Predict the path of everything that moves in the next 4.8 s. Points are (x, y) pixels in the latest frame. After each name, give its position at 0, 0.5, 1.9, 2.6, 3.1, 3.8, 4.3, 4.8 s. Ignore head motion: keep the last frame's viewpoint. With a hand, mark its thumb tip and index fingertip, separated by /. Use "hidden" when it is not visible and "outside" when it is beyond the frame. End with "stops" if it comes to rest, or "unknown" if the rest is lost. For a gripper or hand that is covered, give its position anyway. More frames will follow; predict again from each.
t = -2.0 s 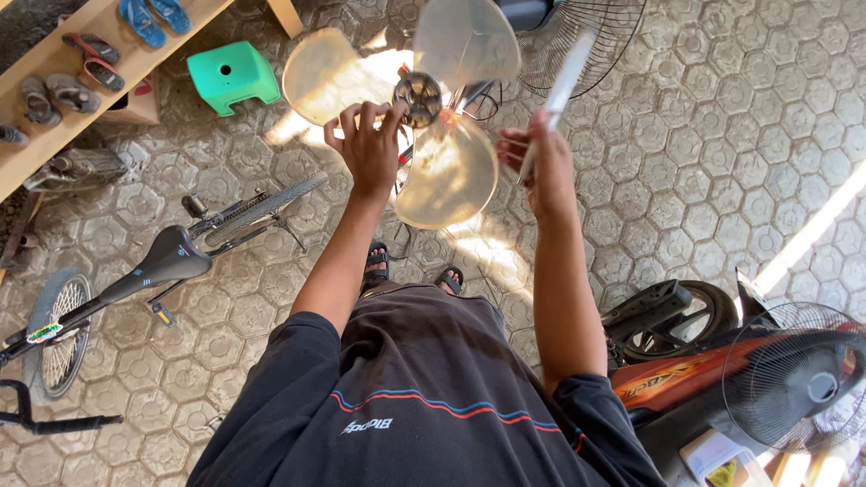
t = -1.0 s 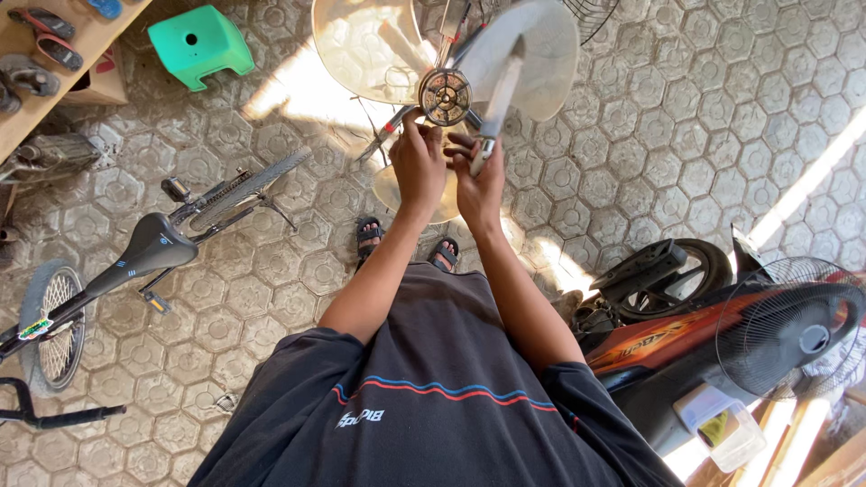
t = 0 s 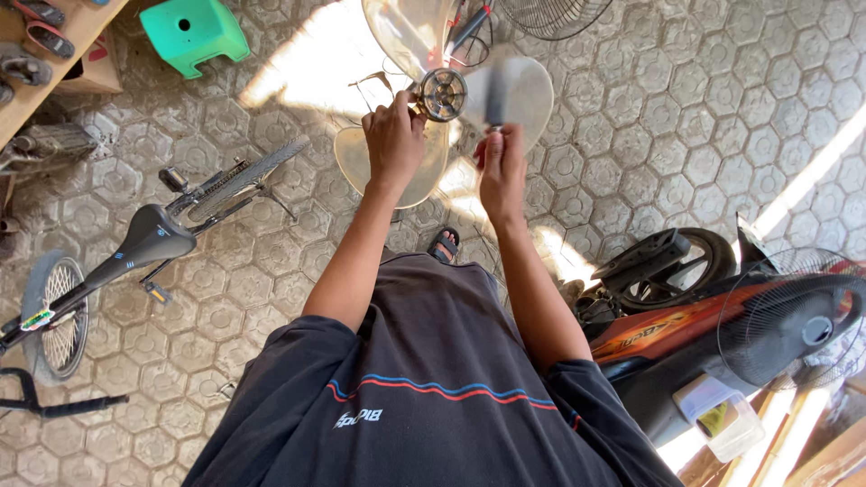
translucent three-blade fan propeller: (441, 95) (449, 117) (447, 121) (450, 114) (454, 123) (450, 105) (458, 110) (460, 116)
white-handled knife: (495, 101) (501, 74) (498, 68) (536, 83) (553, 68) (504, 71) (550, 119) (533, 55)
left hand: (421, 114)/(413, 102) (428, 135)/(420, 130) (424, 138)/(423, 123) (426, 131)/(424, 119) (428, 136)/(428, 117) (422, 124)/(419, 103) (435, 135)/(427, 107) (425, 128)/(420, 91)
right hand: (495, 130)/(486, 135) (476, 92)/(478, 80) (480, 94)/(476, 85) (484, 97)/(490, 74) (496, 82)/(505, 68) (485, 93)/(492, 80) (484, 96)/(494, 75) (477, 87)/(492, 63)

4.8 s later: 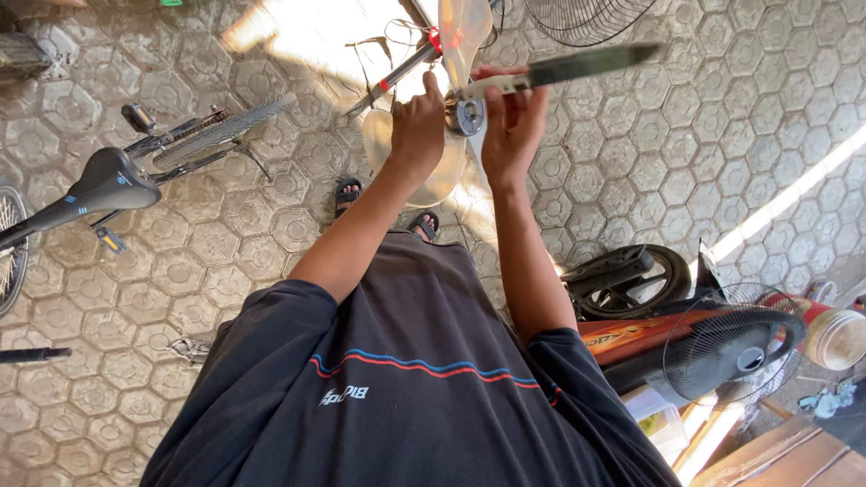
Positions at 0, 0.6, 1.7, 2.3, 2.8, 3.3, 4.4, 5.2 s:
translucent three-blade fan propeller: (465, 114) (465, 108) (453, 114) (457, 116) (315, 70) (178, 12) outside outside
white-handled knife: (555, 72) (576, 103) (572, 127) (544, 125) (469, 79) outside outside hidden
left hand: (427, 119)/(428, 80) (424, 121)/(428, 94) (414, 128)/(426, 112) (416, 131)/(427, 113) (311, 94)/(300, 90) (222, 46)/(153, 27) outside outside
right hand: (492, 93)/(512, 72) (517, 99)/(527, 90) (512, 120)/(520, 109) (491, 114)/(497, 100) (450, 97)/(456, 84) (277, 20)/(271, 5) outside outside

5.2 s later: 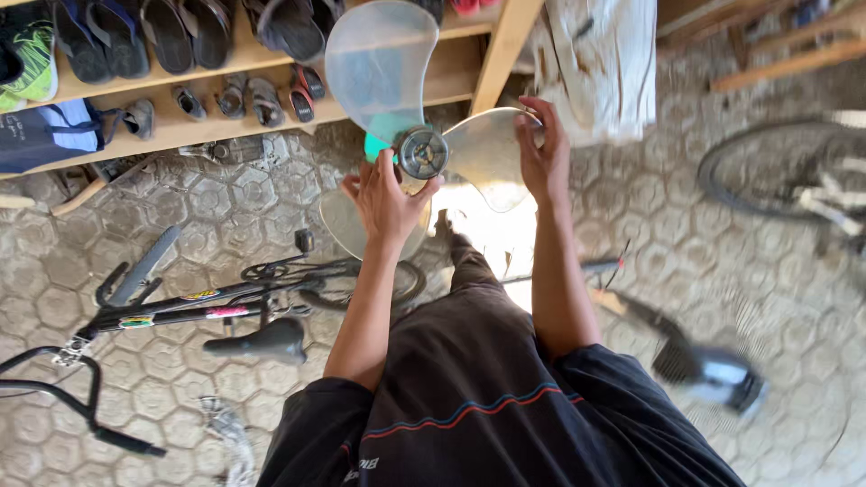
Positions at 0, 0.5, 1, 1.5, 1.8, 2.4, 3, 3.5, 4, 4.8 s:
translucent three-blade fan propeller: (421, 153) (518, 327) outside outside outside outside outside outside outside outside
left hand: (442, 180)/(394, 149) (493, 361)/(487, 327) outside outside outside outside outside outside outside outside
right hand: (520, 117)/(522, 105) (598, 380)/(598, 375) outside outside outside outside outside outside outside outside

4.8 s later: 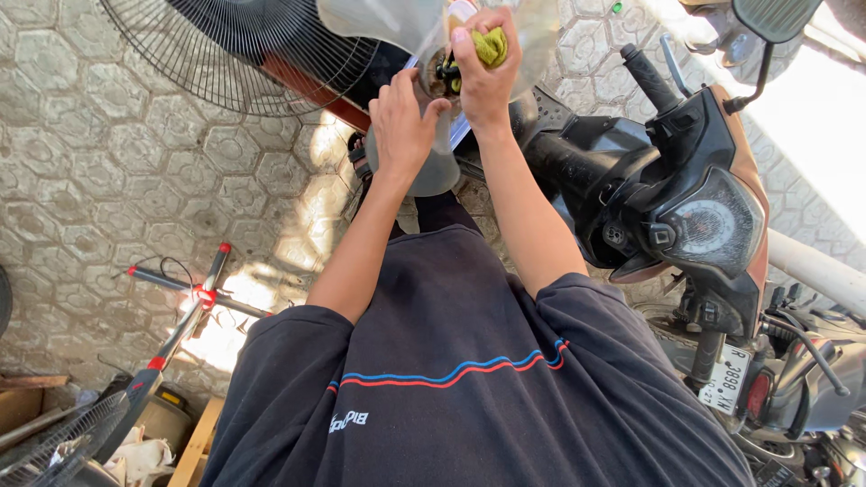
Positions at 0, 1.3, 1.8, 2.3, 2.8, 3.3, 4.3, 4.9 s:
translucent three-blade fan propeller: (440, 74) (414, 73) (394, 79) (373, 66) (366, 55) (361, 61) (380, 72) (360, 49)
yellow-green cloth: (484, 47) (408, 76) (436, 24) (525, 31) (470, 75) (458, 75) (463, 70) (463, 70)
red round plastic cap: (414, 98) (414, 98) (414, 98) (414, 98) (414, 98) (414, 98) (436, 83) (439, 94)
left hand: (448, 103)/(414, 71) (415, 102)/(392, 75) (387, 106)/(360, 80) (368, 98)/(349, 73) (360, 85)/(353, 65) (355, 91)/(338, 71) (372, 101)/(356, 79) (352, 81)/(337, 59)
right hand: (457, 31)/(478, 37) (437, 93)/(415, 76) (453, 17)/outside (551, 16)/outside (481, 66)/(497, 41) (433, 81)/(428, 65) (440, 73)/(462, 58) (451, 89)/(453, 80)

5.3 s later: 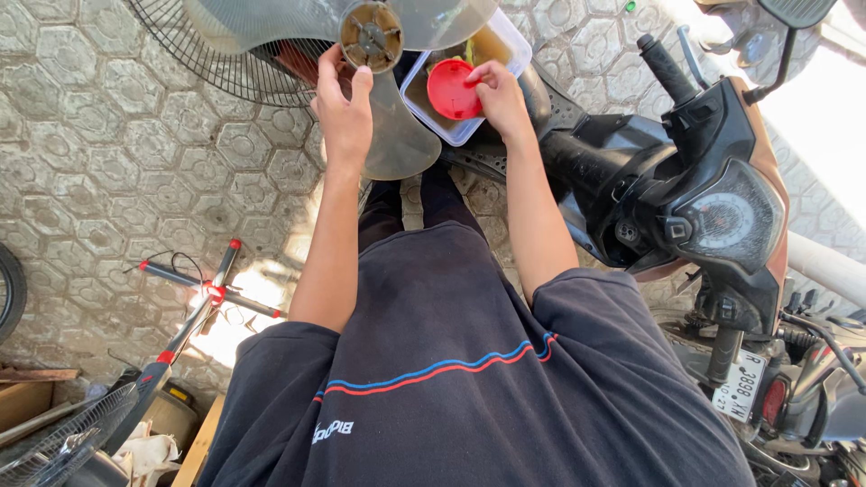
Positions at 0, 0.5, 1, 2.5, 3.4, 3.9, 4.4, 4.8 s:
translucent three-blade fan propeller: (371, 37) (387, 29) outside outside outside outside outside outside
red round plastic cap: (455, 89) (441, 81) (486, 65) outside (445, 96) stops
left hand: (364, 68)/(348, 45) (378, 62)/(358, 38) (362, 25)/(346, 6) outside outside outside outside outside
right hand: (473, 77)/(462, 66) (462, 63)/(446, 39) (514, 57)/(509, 29) (561, 2)/outside outside outside outside outside

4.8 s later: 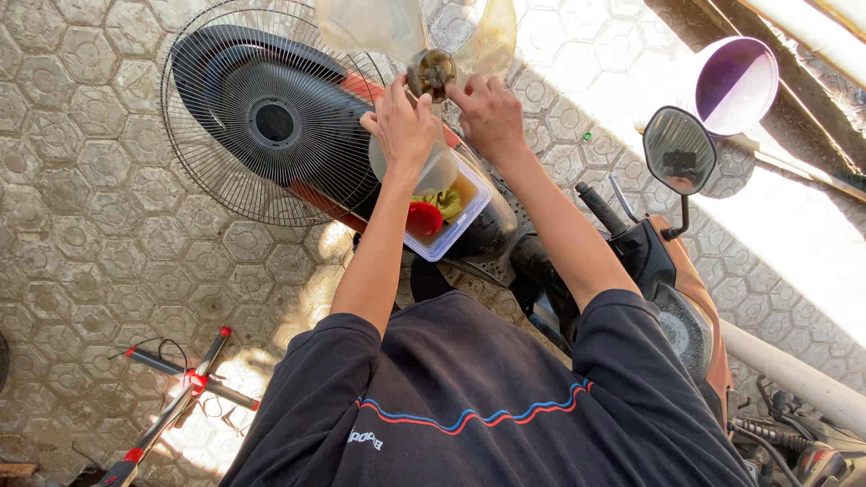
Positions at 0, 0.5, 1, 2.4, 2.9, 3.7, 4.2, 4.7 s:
translucent three-blade fan propeller: (433, 74) (440, 66) (427, 27) (415, 11) (415, 22) (420, 39) (412, 60) (413, 66)
left hand: (428, 97)/(406, 77) (432, 89)/(412, 63) (416, 51)/(398, 19) (400, 38)/outside (399, 42)/(389, 8) (399, 50)/(395, 17) (393, 65)/(391, 36) (396, 72)/(397, 39)
right hand: (468, 107)/(448, 87) (451, 119)/(447, 80) (437, 90)/(439, 52) (395, 69)/(404, 27) (450, 59)/(440, 11) (458, 60)/(446, 30) (460, 54)/(426, 44) (458, 75)/(434, 56)

